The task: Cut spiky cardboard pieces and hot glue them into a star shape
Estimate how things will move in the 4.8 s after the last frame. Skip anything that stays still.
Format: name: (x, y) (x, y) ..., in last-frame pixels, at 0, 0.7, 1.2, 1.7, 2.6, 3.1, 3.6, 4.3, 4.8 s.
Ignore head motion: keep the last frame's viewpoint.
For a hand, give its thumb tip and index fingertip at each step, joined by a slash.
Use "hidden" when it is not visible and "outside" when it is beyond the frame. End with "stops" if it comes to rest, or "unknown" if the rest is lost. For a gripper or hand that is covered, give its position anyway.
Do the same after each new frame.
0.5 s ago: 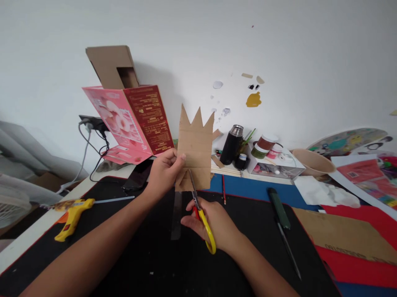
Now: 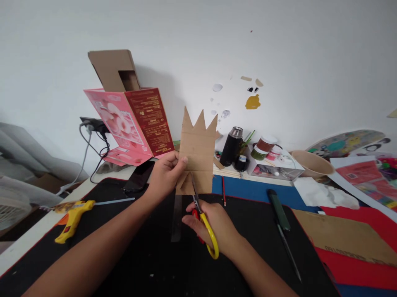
left hand: (188, 158)/(183, 168) (188, 158)/(184, 167) (188, 159)/(181, 168) (187, 156)/(183, 167) (192, 159)/(189, 167) (192, 160)/(188, 170) (191, 160)/(189, 168) stops
right hand: (179, 219)/(187, 212) (188, 208)/(192, 217) (191, 207)/(192, 219) (190, 208)/(190, 217) (180, 217)/(187, 213) (184, 211)/(189, 219) (188, 208)/(189, 217) (189, 208)/(189, 217) (183, 215)/(189, 217)

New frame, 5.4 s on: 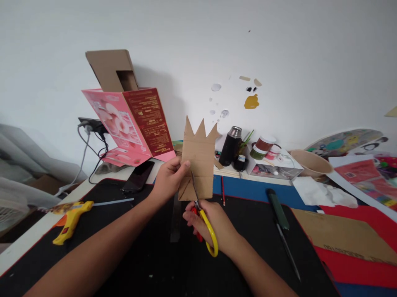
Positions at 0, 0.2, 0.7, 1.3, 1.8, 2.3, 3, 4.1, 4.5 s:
right hand: (180, 214)/(186, 214) (181, 213)/(187, 216) (183, 210)/(187, 216) (185, 207)/(188, 216) stops

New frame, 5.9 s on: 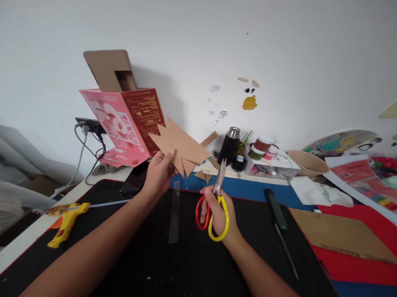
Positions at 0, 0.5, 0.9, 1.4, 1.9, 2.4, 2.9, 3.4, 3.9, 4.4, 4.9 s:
spiky cardboard piece: (180, 149) (188, 157) (193, 160) (183, 153) (177, 148) (188, 154) (197, 165) (213, 161) (214, 161) (210, 163) (201, 165)
scissors with yellow and red handles: (215, 200) (219, 197) (220, 195) (217, 197) (212, 198) (217, 196) (222, 193) (227, 191) (228, 191) (226, 191) (217, 196)
small triangular cardboard offcut: (188, 168) (206, 180) (213, 184) (207, 188) (197, 188) (196, 192) stops
left hand: (177, 149)/(172, 155) (192, 162)/(188, 164) (196, 165)/(190, 168) (187, 158)/(182, 162) (178, 151)/(174, 155) (188, 158)/(185, 164) (194, 163)/(192, 170) (200, 174)/(192, 184) (198, 179)/(188, 187) (186, 163)/(186, 178) (195, 168)/(194, 175)
right hand: (206, 187)/(201, 194) (209, 183)/(207, 189) (209, 181)/(209, 196) (206, 183)/(206, 198) (200, 187)/(203, 200) (207, 182)/(203, 188) (217, 177)/(211, 192) (217, 178)/(217, 186) (219, 176)/(218, 186) (216, 179)/(216, 188) (204, 185)/(206, 194)

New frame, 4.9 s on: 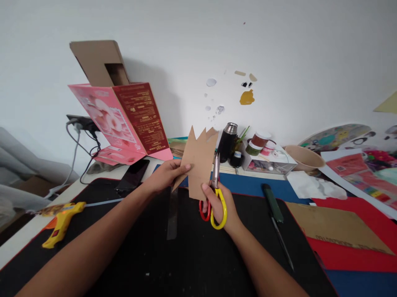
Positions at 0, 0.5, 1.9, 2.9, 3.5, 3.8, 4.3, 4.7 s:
spiky cardboard piece: (198, 162) (239, 148) (216, 154) (169, 139) (167, 137) (169, 137) (175, 138) (171, 136)
scissors with yellow and red handles: (215, 192) (244, 180) (226, 189) (208, 195) (202, 199) stops
small triangular cardboard offcut: (194, 189) (195, 189) hidden (197, 172) hidden hidden hidden hidden
left hand: (192, 165)/(192, 172) (194, 188)/(196, 179) (208, 171)/(207, 166) (171, 142)/(171, 150) (169, 144)/(171, 153) (170, 146)/(176, 158) (177, 150)/(177, 163) (176, 149)/(176, 162)
right hand: (202, 182)/(204, 190) (235, 168)/(232, 177) (214, 176)/(214, 186) (196, 187)/(194, 191) (188, 199)/(186, 192) (185, 200)/(184, 196) stops

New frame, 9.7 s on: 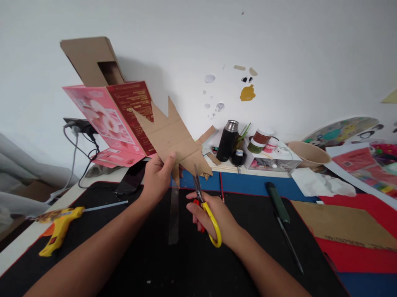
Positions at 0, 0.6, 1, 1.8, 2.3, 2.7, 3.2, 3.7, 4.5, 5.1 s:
right hand: (185, 203)/(185, 199) (186, 202)/(187, 204) (187, 201)/(191, 210) (190, 199)/(191, 208) (191, 199)/(191, 208) (187, 202)/(191, 209) (181, 214)/(185, 200) (189, 199)/(191, 207) (192, 197)/(192, 208) (191, 198)/(194, 209)

